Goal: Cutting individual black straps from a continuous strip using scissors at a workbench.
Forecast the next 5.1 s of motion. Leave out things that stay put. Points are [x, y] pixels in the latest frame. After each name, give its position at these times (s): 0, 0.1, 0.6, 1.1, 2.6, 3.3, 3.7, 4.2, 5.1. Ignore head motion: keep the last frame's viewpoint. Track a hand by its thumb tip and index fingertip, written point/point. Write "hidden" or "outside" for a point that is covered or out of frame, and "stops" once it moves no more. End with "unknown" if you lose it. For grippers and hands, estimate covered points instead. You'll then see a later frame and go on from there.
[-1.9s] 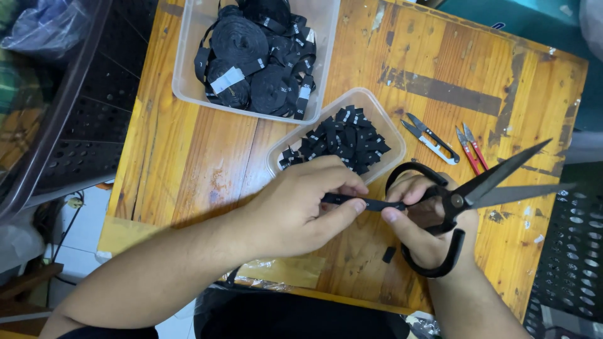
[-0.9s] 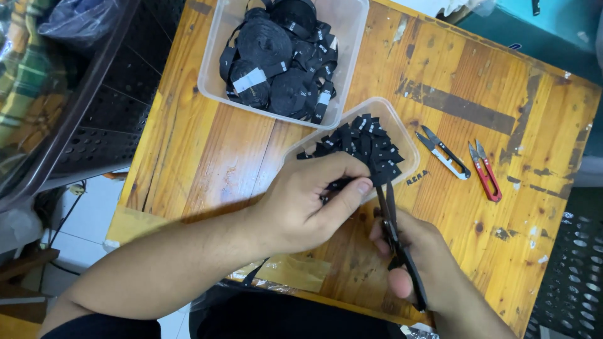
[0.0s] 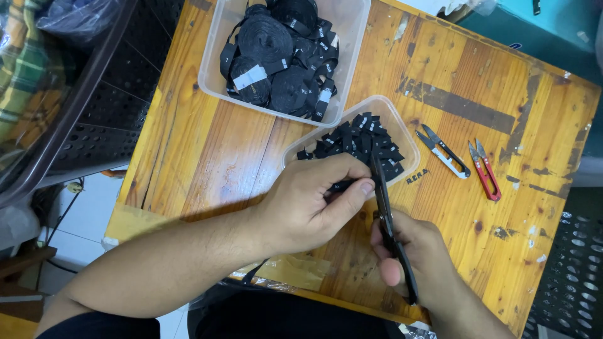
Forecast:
large black scissors: [387, 221] [387, 221] [404, 218] [419, 205] [391, 221] [407, 221] [401, 224] [398, 231] [396, 231]
long black label strip: [343, 185] [343, 185] [361, 183] [355, 180] [334, 185] [352, 166] [357, 180] [354, 202] [352, 203]
left hand: [367, 184]/[364, 191] [366, 184]/[363, 191] [351, 171]/[360, 183] [360, 185]/[367, 172] [365, 181]/[358, 170] [346, 174]/[374, 141] [343, 187]/[378, 171] [351, 215]/[382, 191] [351, 214]/[381, 191]
right hand: [390, 272]/[379, 247] [386, 270]/[377, 245] [407, 266]/[383, 233] [419, 252]/[392, 220] [391, 265]/[383, 243] [419, 259]/[405, 244] [396, 256]/[397, 250] [410, 268]/[399, 257] [411, 263]/[400, 254]

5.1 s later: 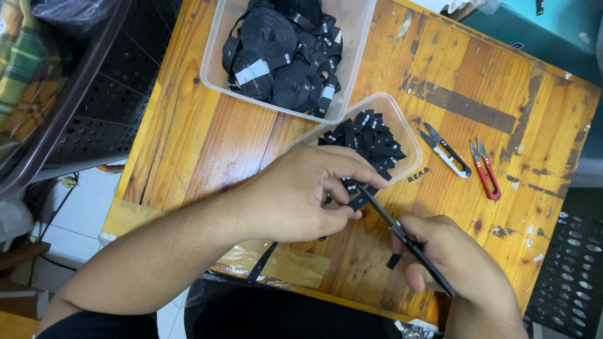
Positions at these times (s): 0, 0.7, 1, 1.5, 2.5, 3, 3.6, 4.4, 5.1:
large black scissors: [399, 230] [406, 224] [409, 223] [414, 231] [404, 238] [401, 235] [411, 226] [407, 229] [405, 237]
long black label strip: [358, 201] [336, 192] [333, 208] [355, 186] [357, 208] [355, 208] [332, 212] [355, 190] [354, 204]
left hand: [356, 212]/[388, 190] [335, 188]/[344, 179] [352, 177]/[359, 178] [350, 198]/[377, 185] [346, 220]/[383, 197] [345, 221]/[385, 199] [343, 192]/[353, 179] [352, 197]/[374, 190] [348, 222]/[381, 199]
right hand: [413, 261]/[402, 253] [414, 277]/[401, 240] [421, 275]/[403, 238] [441, 296]/[410, 246] [418, 301]/[409, 258] [412, 257]/[406, 256] [420, 280]/[416, 250] [440, 291]/[406, 247] [437, 292]/[399, 256]

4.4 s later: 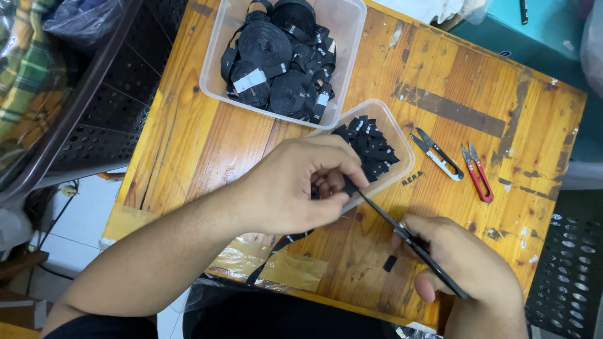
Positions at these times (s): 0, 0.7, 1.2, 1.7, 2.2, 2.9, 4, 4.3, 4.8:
large black scissors: [401, 231] [399, 238] [395, 236] [394, 236] [392, 235] [402, 216] [404, 212] [409, 222] [405, 230]
long black label strip: [347, 190] [347, 205] [345, 208] [344, 208] [344, 209] [312, 223] [305, 221] [347, 190] [350, 197]
left hand: [344, 197]/[364, 190] [341, 222]/[373, 199] [340, 224]/[373, 199] [341, 224]/[374, 199] [338, 224]/[373, 198] [342, 190]/[363, 163] [350, 173]/[358, 159] [346, 203]/[375, 170] [349, 218]/[381, 184]
right hand: [434, 292]/[401, 249] [431, 292]/[394, 258] [402, 276]/[394, 260] [393, 295]/[392, 256] [406, 252]/[390, 256] [404, 261]/[401, 240] [388, 255]/[395, 232] [442, 274]/[394, 240] [410, 253]/[395, 253]

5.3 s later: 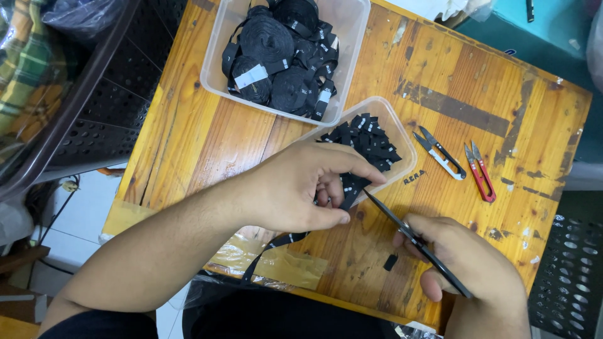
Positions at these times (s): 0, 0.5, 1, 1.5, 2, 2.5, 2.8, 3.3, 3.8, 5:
large black scissors: [406, 231] [405, 230] [404, 230] [403, 231] [401, 230] [408, 228] [418, 233] [415, 237] stops
long black label strip: [350, 196] [350, 196] [351, 201] [350, 202] [349, 204] [349, 203] [347, 204] [351, 206] [351, 208] [345, 204]
left hand: [349, 219]/[381, 185] [348, 218]/[382, 184] [343, 223]/[386, 178] [337, 221]/[385, 181] [337, 220]/[385, 183] [337, 222]/[385, 182] [335, 222]/[384, 177] [334, 225]/[385, 183] [334, 230]/[387, 186] [334, 218]/[389, 179]
right hand: [426, 255]/[415, 255] [427, 261]/[419, 256] [408, 289]/[405, 251] [407, 288]/[401, 248] [414, 262]/[399, 249] [431, 260]/[430, 255] [441, 259]/[412, 256] [426, 260]/[408, 256] [426, 291]/[409, 254] [417, 305]/[407, 252]

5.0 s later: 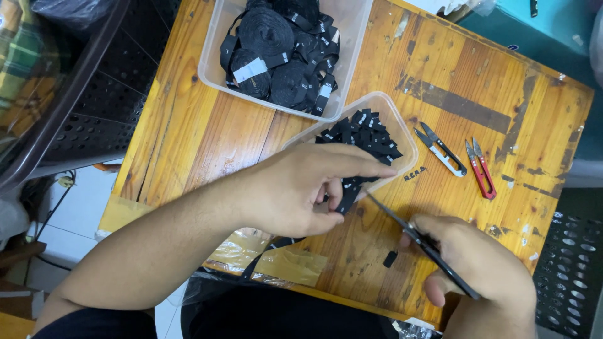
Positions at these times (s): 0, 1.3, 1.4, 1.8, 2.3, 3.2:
large black scissors: [413, 234] [396, 236] stops
right hand: [418, 302]/[407, 249] [417, 273]/[395, 255] [403, 279]/[399, 255] [419, 269]/[393, 257] [437, 296]/[398, 260] [390, 274]/[404, 260]

